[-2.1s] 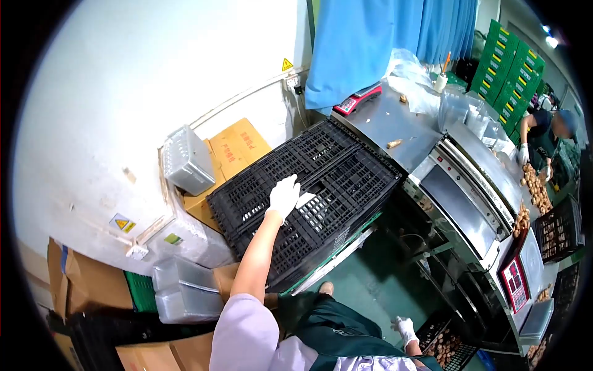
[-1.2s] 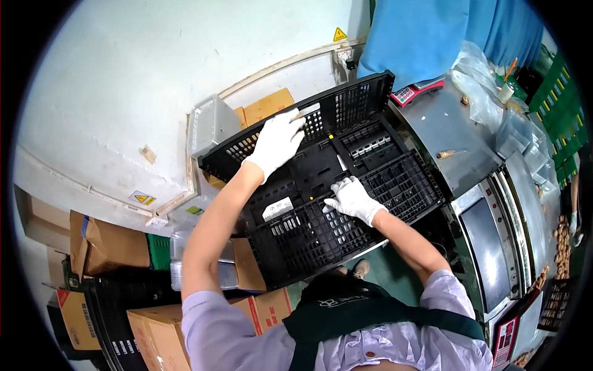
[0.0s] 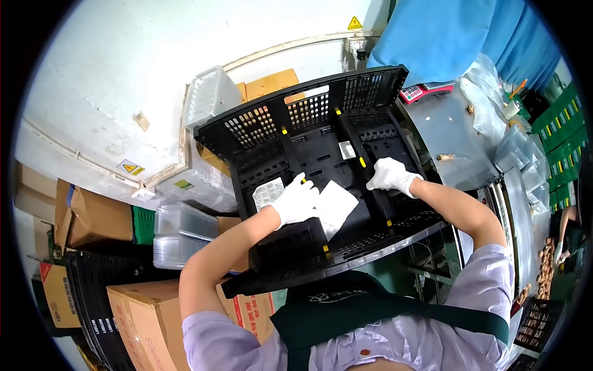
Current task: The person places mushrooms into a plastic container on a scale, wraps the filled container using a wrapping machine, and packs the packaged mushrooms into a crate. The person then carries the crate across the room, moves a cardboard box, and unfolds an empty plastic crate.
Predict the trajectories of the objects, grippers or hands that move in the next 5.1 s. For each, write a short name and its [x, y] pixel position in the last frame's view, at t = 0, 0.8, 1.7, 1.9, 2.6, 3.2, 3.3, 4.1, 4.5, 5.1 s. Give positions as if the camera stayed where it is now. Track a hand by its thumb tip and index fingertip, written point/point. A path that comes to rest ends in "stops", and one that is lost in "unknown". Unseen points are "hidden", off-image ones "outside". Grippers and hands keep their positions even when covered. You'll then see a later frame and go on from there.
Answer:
black folding plastic crate: [320, 181] [337, 173] [337, 184] stops
white paper slip: [335, 208] [335, 208] [402, 150] [463, 213] outside outside outside outside hidden hidden
left hand: [321, 216]/[316, 201] [301, 207]/[295, 198] [389, 138]/[396, 132] [459, 193]/[471, 186] outside outside outside outside outside outside
right hand: [370, 185]/[381, 184] [467, 197]/[466, 193] [409, 342]/[410, 341] [396, 340]/[397, 335] outside outside outside outside outside outside

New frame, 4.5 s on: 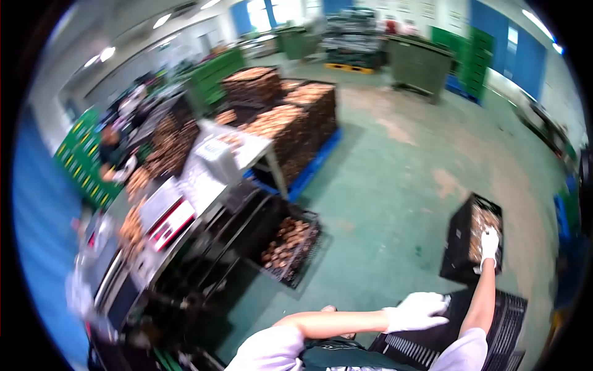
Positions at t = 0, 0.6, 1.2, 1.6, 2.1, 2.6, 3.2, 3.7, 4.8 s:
clear plastic container: [219, 156] [219, 156] [219, 156] [219, 156] [215, 153] [210, 155] [192, 164] [198, 161] [189, 162]
left hand: [441, 319]/[435, 312] [303, 295]/[294, 293] [210, 281]/[209, 285] [169, 254]/[172, 261] [164, 241]/[169, 247] [162, 231]/[164, 236] [153, 235]/[155, 239] [149, 246]/[153, 251] [146, 248]/[148, 252]
right hand: [484, 233]/[484, 231] [298, 250]/[301, 249] [214, 254]/[219, 252] [193, 165]/[194, 155] [207, 163]/[207, 160] [198, 166]/[201, 163] [183, 172]/[184, 169] [192, 171]/[194, 170] [182, 166]/[185, 168]

